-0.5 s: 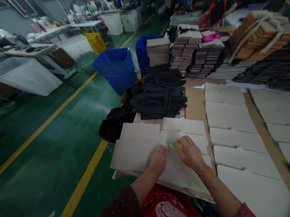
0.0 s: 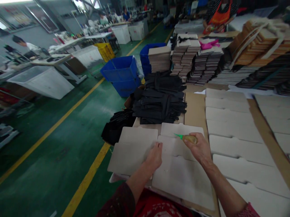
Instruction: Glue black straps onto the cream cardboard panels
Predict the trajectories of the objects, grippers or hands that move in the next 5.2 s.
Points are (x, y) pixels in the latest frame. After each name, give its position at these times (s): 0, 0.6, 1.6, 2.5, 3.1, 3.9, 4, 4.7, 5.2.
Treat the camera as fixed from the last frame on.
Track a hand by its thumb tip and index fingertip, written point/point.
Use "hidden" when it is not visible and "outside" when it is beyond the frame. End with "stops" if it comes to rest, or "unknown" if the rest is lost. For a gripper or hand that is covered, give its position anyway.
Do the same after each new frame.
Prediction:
glue bottle with green nozzle: (189, 139) (176, 134) (190, 132) (207, 139) (207, 138) (266, 167) (282, 183) outside outside
left hand: (157, 156)/(162, 145) (161, 155)/(164, 136) unknown
right hand: (186, 139)/(189, 136) (176, 135)/(176, 132) (187, 132)/(192, 130) (207, 140)/(207, 137) (207, 140)/(207, 137) (264, 164)/(268, 164) (278, 179)/(282, 179) outside outside

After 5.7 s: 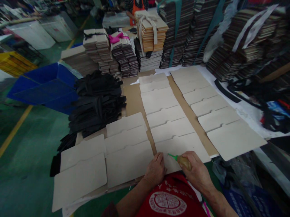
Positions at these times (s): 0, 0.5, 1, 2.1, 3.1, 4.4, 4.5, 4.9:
glue bottle with green nozzle: (183, 161) (178, 163) (182, 154) (209, 158) (203, 141) (191, 134) (183, 138) (171, 141)
left hand: (165, 169)/(165, 156) (165, 168)/(164, 157) (164, 167)/(163, 153) (159, 154)/(163, 148) stops
right hand: (183, 163)/(182, 158) (179, 165)/(177, 161) (181, 155)/(183, 150) (206, 158)/(208, 155) (201, 142)/(204, 139) (188, 135)/(190, 131) (182, 139)/(183, 135) (172, 142)/(170, 140)

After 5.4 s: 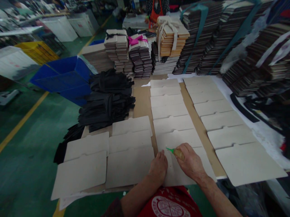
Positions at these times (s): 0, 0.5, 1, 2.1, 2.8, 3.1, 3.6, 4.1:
glue bottle with green nozzle: (178, 153) (181, 139) (172, 134) (200, 127) (197, 127) (197, 127) (198, 126) (197, 115)
left hand: (164, 163)/(165, 157) (162, 156)/(164, 153) (159, 142)/(160, 139) (159, 142)/(161, 140) (158, 141)/(160, 139) (158, 141)/(160, 139) (157, 142)/(160, 139) (157, 135)/(158, 133)
right hand: (178, 154)/(177, 152) (178, 141)/(180, 137) (171, 134)/(171, 132) (197, 127)/(201, 125) (196, 127)/(196, 125) (196, 127)/(197, 125) (198, 126)/(198, 123) (196, 116)/(197, 113)

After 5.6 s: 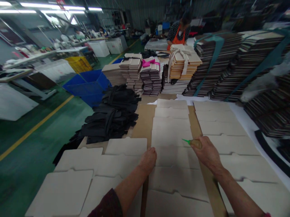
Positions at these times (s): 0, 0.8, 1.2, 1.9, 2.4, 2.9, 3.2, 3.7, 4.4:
glue bottle with green nozzle: (195, 143) (166, 142) (168, 143) (168, 127) (165, 125) (164, 125) (186, 120) (191, 128) (191, 127)
left hand: (153, 156)/(156, 156) (155, 156)/(157, 155) (155, 156)/(157, 154) (155, 138)/(157, 136) (157, 139)/(156, 137) (156, 138)/(155, 137) (157, 137)/(156, 136) (155, 135)/(156, 136) (155, 134)/(156, 136)
right hand: (192, 143)/(194, 140) (168, 144)/(166, 141) (169, 144)/(168, 141) (167, 128)/(168, 125) (166, 126)/(165, 123) (165, 126)/(165, 124) (183, 122)/(187, 119) (190, 129)/(191, 126) (190, 128)/(191, 125)

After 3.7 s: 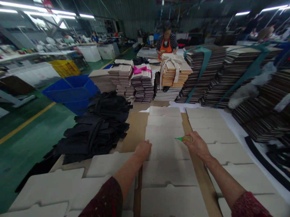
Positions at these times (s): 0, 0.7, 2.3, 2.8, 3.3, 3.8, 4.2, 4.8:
glue bottle with green nozzle: (186, 139) (187, 137) (181, 122) (184, 121) (169, 121) (159, 122) (159, 120) (165, 111)
left hand: (148, 148)/(150, 149) (148, 148)/(150, 149) (147, 148)/(150, 148) (146, 149)/(150, 148) (148, 133)/(151, 133) stops
right hand: (185, 140)/(186, 136) (186, 139)/(186, 136) (180, 123)/(180, 120) (181, 121)/(184, 119) (167, 122)/(170, 119) (158, 124)/(159, 121) (159, 122)/(158, 119) (163, 112)/(165, 109)

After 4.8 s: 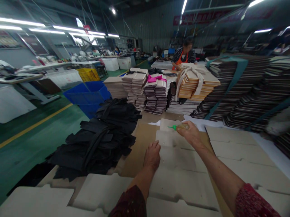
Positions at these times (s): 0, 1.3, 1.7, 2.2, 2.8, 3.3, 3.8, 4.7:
glue bottle with green nozzle: (182, 127) (172, 123) (200, 122) (199, 128) (201, 128) (202, 126) outside hidden
right hand: (179, 129)/(181, 125) (172, 125)/(172, 122) (196, 123)/(199, 121) (197, 129)/(198, 126) (199, 129)/(200, 126) (201, 128)/(203, 125) outside unknown

